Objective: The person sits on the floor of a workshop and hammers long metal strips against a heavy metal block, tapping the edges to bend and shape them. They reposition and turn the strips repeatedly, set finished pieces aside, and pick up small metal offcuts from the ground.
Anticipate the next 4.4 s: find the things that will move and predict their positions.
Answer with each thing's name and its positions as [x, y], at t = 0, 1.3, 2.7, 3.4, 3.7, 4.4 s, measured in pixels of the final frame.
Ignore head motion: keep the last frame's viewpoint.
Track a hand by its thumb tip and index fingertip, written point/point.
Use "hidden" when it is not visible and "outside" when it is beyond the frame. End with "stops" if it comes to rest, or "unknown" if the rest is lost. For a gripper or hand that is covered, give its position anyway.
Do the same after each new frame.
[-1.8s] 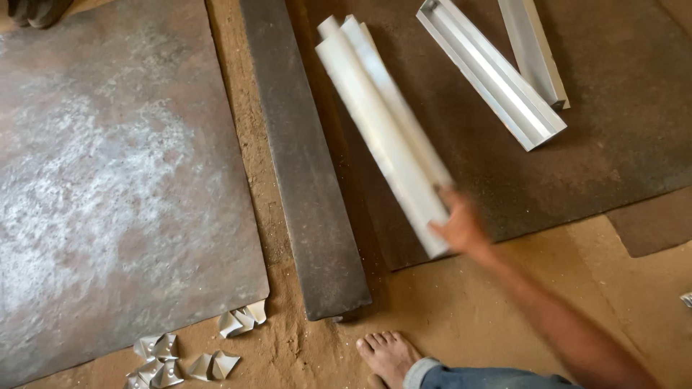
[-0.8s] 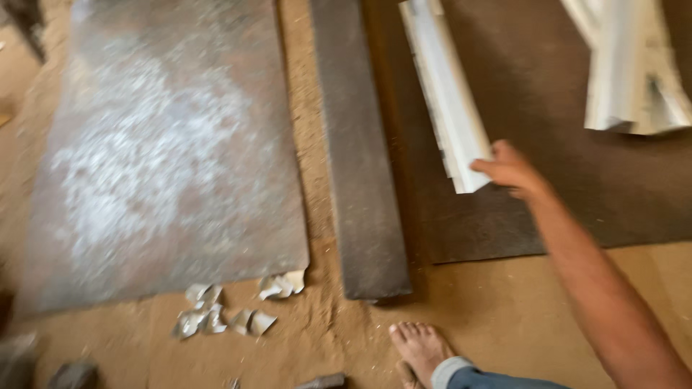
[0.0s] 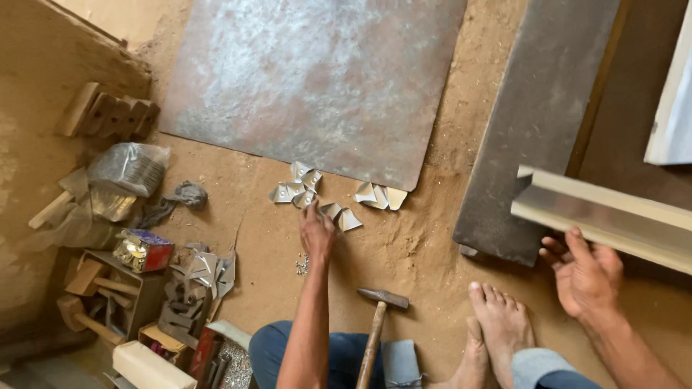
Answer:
long folded metal strip with notched ends: [616, 221] outside outside [671, 260] [689, 259] outside
small folded metal corner piece: [329, 212] [458, 286] [506, 294] [417, 223] [407, 240] [451, 249]
left hand: [325, 214]/[317, 200] [435, 292]/[436, 265] [497, 322]/[501, 295] [428, 238]/[418, 210] [416, 253]/[407, 224] [457, 265]/[451, 232]
right hand: [570, 234]/[572, 227] [504, 281]/[507, 275] [493, 315]/[470, 290] [477, 216]/[500, 199] [550, 168]/[575, 155] [548, 175]/[574, 158]

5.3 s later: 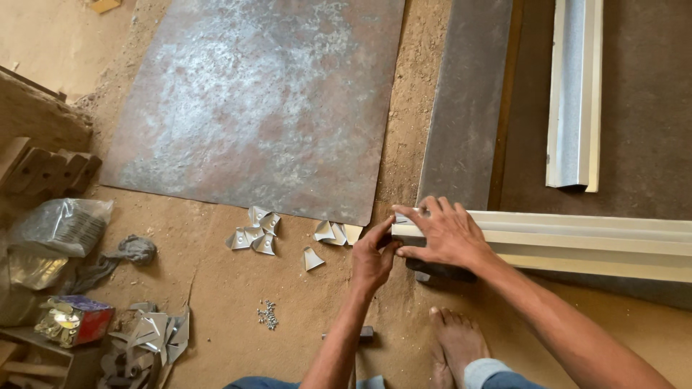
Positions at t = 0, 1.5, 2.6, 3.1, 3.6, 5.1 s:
long folded metal strip with notched ends: [557, 243] [560, 230] [475, 130] [520, 132] [508, 160] [480, 164]
hammer with wooden handle: [354, 348] [355, 236] [357, 332] [357, 332] [357, 332] [449, 347]
small folded metal corner piece: [398, 225] hidden hidden hidden [471, 285] [454, 277]
left hand: [397, 243]/[393, 217] [362, 264]/[359, 253] [284, 294]/[279, 291] [430, 302]/[431, 291] [409, 320]/[403, 296] [398, 377]/[392, 358]
right hand: [400, 255]/[401, 213] [382, 229]/[385, 201] [416, 250]/[432, 216] [473, 269]/[494, 234] [456, 292]/[480, 261] [445, 289]/[453, 246]

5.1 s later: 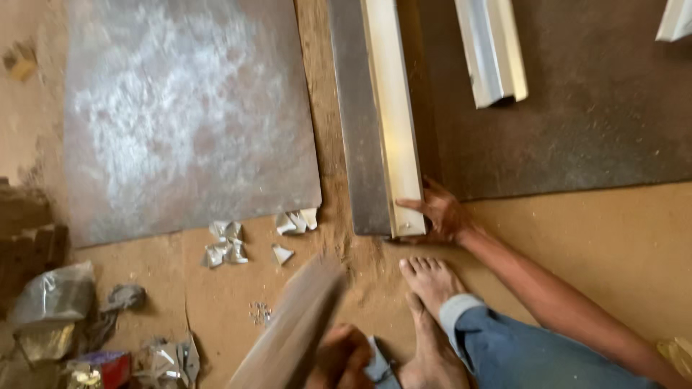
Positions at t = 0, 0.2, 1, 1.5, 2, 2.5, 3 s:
long folded metal strip with notched ends: [394, 108] [394, 109] [379, 145] [380, 126] [380, 126] [380, 126] [338, 134]
hammer with wooden handle: [294, 324] [363, 320] [331, 317] [314, 277] stops
small folded metal corner piece: [407, 227] [406, 228] hidden hidden hidden hidden [344, 236]
left hand: [363, 339]/[353, 324] [367, 316]/[364, 316] [348, 353]/[341, 356] [288, 317]/[286, 314] [368, 263]/[365, 259] [397, 235]/[365, 219] [357, 241]/[336, 217]
right hand: [405, 240]/[396, 198] [404, 243]/[393, 199] [399, 238]/[379, 207] [419, 229]/[421, 189] [430, 213]/[445, 172] [425, 181]/[439, 145] [355, 157]/[368, 169]

